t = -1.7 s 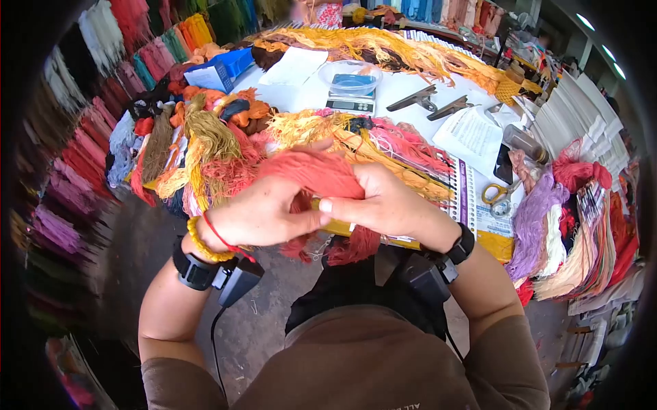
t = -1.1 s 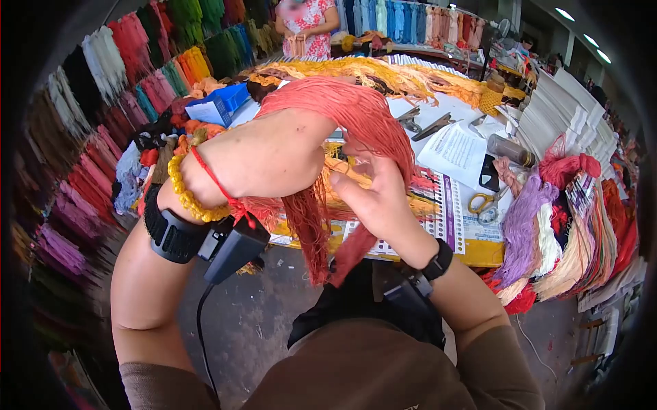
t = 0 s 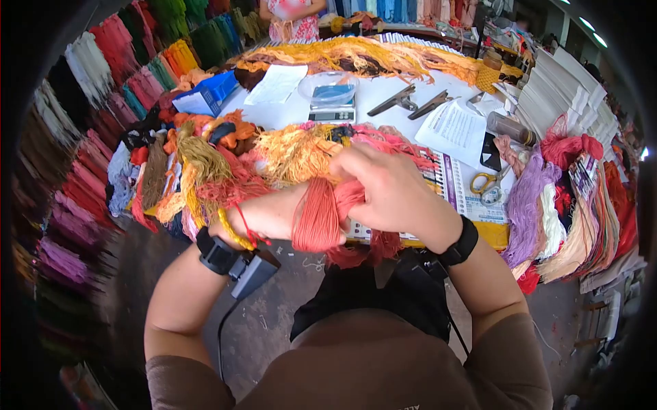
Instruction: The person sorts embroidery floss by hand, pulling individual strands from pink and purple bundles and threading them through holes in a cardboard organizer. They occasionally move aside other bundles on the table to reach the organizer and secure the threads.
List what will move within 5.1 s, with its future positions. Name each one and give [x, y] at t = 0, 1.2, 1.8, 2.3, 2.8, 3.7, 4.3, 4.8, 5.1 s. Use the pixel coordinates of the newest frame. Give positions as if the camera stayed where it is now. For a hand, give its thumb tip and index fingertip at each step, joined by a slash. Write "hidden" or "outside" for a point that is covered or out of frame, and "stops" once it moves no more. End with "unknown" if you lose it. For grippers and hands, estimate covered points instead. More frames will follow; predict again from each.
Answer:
coral pink floss bundle: [323, 213] [287, 240] [289, 209] [137, 209] [219, 119] [207, 134] stops
purple floss bundle: [540, 190] [540, 190] [540, 190] [540, 190] [540, 190] [540, 190] [541, 186] [554, 186] [585, 199]
left hand: [344, 244]/[344, 226] [247, 228]/[250, 223] [287, 260]/[266, 203] [135, 189]/[137, 190] [214, 130]/[207, 126] [308, 191]/[310, 191] stops
right hand: [354, 198]/[344, 173] [335, 261]/[335, 236] [274, 233]/[271, 215] [363, 223]/[360, 210] [432, 209]/[431, 204] [495, 210]/[492, 209] [550, 163]/[556, 171] [572, 176]/[568, 179] [618, 187]/[614, 187]

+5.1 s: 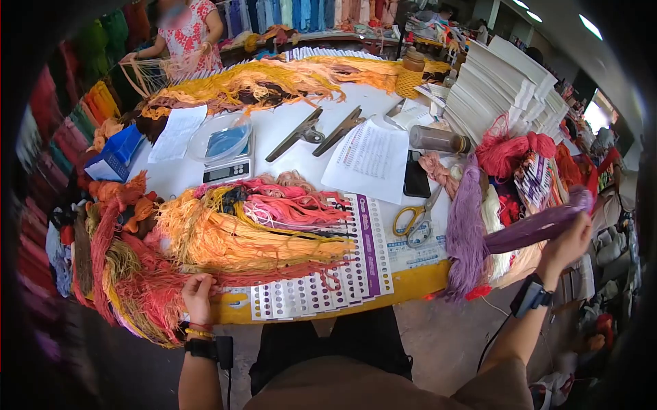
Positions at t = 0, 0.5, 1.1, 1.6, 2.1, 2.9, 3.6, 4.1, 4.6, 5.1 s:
purple floss bundle: [539, 225] [361, 243] [288, 295] [288, 296] [226, 308] [146, 342] [64, 291] [77, 355] [267, 329] [258, 322]
left hand: [207, 277]/[209, 277] [254, 313]/[262, 297] [269, 306]/[280, 301] [271, 324]/[280, 332] [276, 382]/[295, 347] [54, 279]/[80, 244] unknown
right hand: [585, 213]/[578, 212] [365, 293]/[371, 280] [285, 322]/[297, 309] [305, 273]/[309, 291] [146, 302]/[153, 309] [194, 392]/[200, 373] [192, 328]/[198, 320] [243, 318]/[244, 313] [277, 331]/[275, 331] [276, 331]/[277, 335]

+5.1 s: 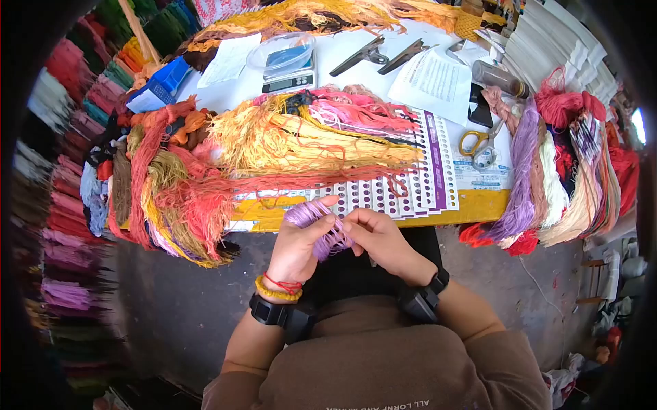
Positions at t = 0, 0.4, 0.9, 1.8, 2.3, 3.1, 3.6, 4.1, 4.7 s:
purple floss bundle: [318, 222] [323, 213] [343, 210] [329, 224] [336, 223] [319, 212] [247, 250] [190, 296] [258, 179]
thin purple floss strand: hidden hidden hidden hidden hidden [361, 208] [445, 192] [392, 186] [329, 180]
left hand: [331, 216]/[334, 200] [342, 208]/[344, 190] [364, 212]/[365, 190] [344, 213]/[354, 203] [342, 201]/[362, 202] [335, 201]/[350, 203] [189, 239]/[194, 242] [137, 272]/[146, 271] [267, 158]/[274, 155]
right hand: [343, 227]/[342, 233] [356, 225]/[355, 227] [371, 223]/[371, 224] [357, 230]/[357, 235] [349, 227]/[347, 227] [353, 223]/[354, 224] [528, 150]/[527, 154] [608, 144]/[600, 142] [322, 184]/[324, 180]

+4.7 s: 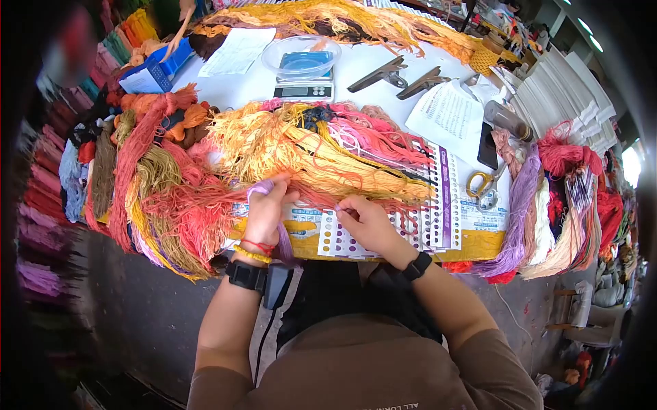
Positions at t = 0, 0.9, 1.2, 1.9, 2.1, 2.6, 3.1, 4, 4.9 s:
purple floss bundle: [269, 200] [302, 214] [305, 218] [265, 211] [265, 210] [302, 232] [205, 243] [323, 261] [320, 265]
thin purple floss strand: [347, 211] [327, 217] [320, 218] [304, 219] [326, 222] [325, 226] [245, 210] [194, 207] [194, 207]
thin purple floss strand: hidden hidden hidden hidden hidden hidden hidden [341, 237] [377, 239]
perforated cardboard floss organizer: [332, 236] [333, 242] [333, 239] [327, 237] [324, 238] [334, 250] [328, 236] hidden [333, 234]
left hand: [283, 179]/[289, 175] [325, 220]/[323, 224] [322, 223]/[331, 220] [293, 224]/[291, 218] [297, 221]/[293, 217] [313, 219]/[329, 220] [163, 189]/[163, 201] [316, 220]/[349, 223] [304, 225]/[337, 238]
right hand: [340, 215]/[340, 210] [337, 227]/[338, 217] [336, 227]/[339, 216] [343, 232]/[347, 219] [343, 231]/[347, 219] [327, 235]/[332, 233] [338, 214]/[346, 214] [346, 249]/[341, 247] [383, 232]/[364, 237]

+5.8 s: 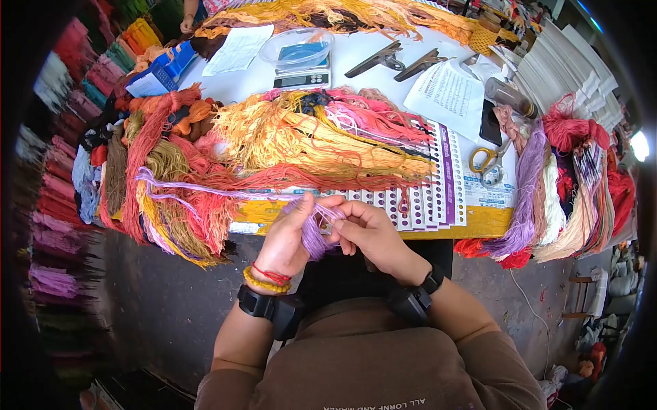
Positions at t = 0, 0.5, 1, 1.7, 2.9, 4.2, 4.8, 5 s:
purple floss bundle: [315, 231] [307, 222] [302, 225] [221, 296] [310, 226] [295, 199] [290, 214] [310, 219]
thin purple floss strand: [332, 213] [335, 217] [333, 219] [494, 215] [425, 182] [428, 209] [421, 207] [346, 196]
left hand: [303, 193]/[339, 201] [326, 214]/[335, 200] [319, 219]/[328, 204] [160, 296]/[164, 302] [333, 198]/[338, 195] [318, 195]/[317, 199] [292, 191]/[299, 193] [319, 190]/[331, 198]
right hand: [336, 221]/[332, 224] [333, 225]/[334, 229] [336, 223]/[337, 227] [601, 171]/[599, 171] [350, 199]/[350, 190] [355, 199]/[361, 197] [358, 189]/[364, 192] [356, 192]/[359, 194]

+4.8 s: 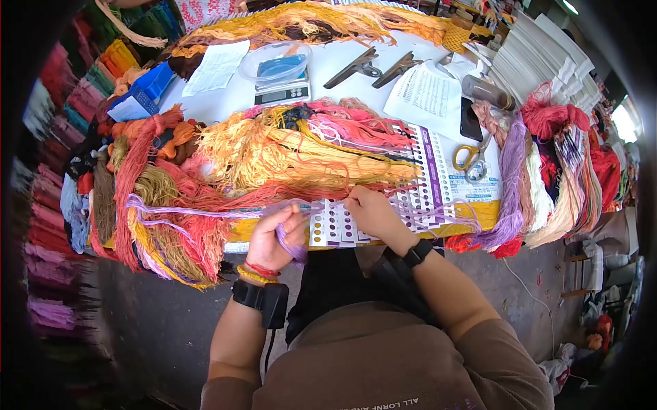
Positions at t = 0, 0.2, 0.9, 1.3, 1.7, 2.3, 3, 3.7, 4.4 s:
purple floss bundle: [285, 231] [304, 233] [207, 233] [257, 246] [332, 248] [342, 242] [326, 228] [315, 225] [320, 239]
thin purple floss strand: [411, 210] [337, 208] [249, 199] [221, 199] stops
perforated cardboard floss organizer: [325, 225] [332, 231] [325, 230] [345, 210] stops
left hand: [285, 208]/[292, 209] [311, 204]/[323, 210] [169, 176]/[169, 189] [239, 196]/[265, 198] [338, 220]/[351, 211] [337, 211]/[349, 212] [332, 226]/[339, 209] [333, 222]/[331, 201] [329, 226]/[338, 218]
right hand: [348, 199]/[353, 201] [346, 202]/[349, 204] [350, 202]/[350, 201] [330, 209]/[332, 208] [335, 236]/[337, 238] [357, 217]/[355, 223] [352, 218]/[346, 224] [338, 233]/[339, 233] [367, 220]/[353, 220]

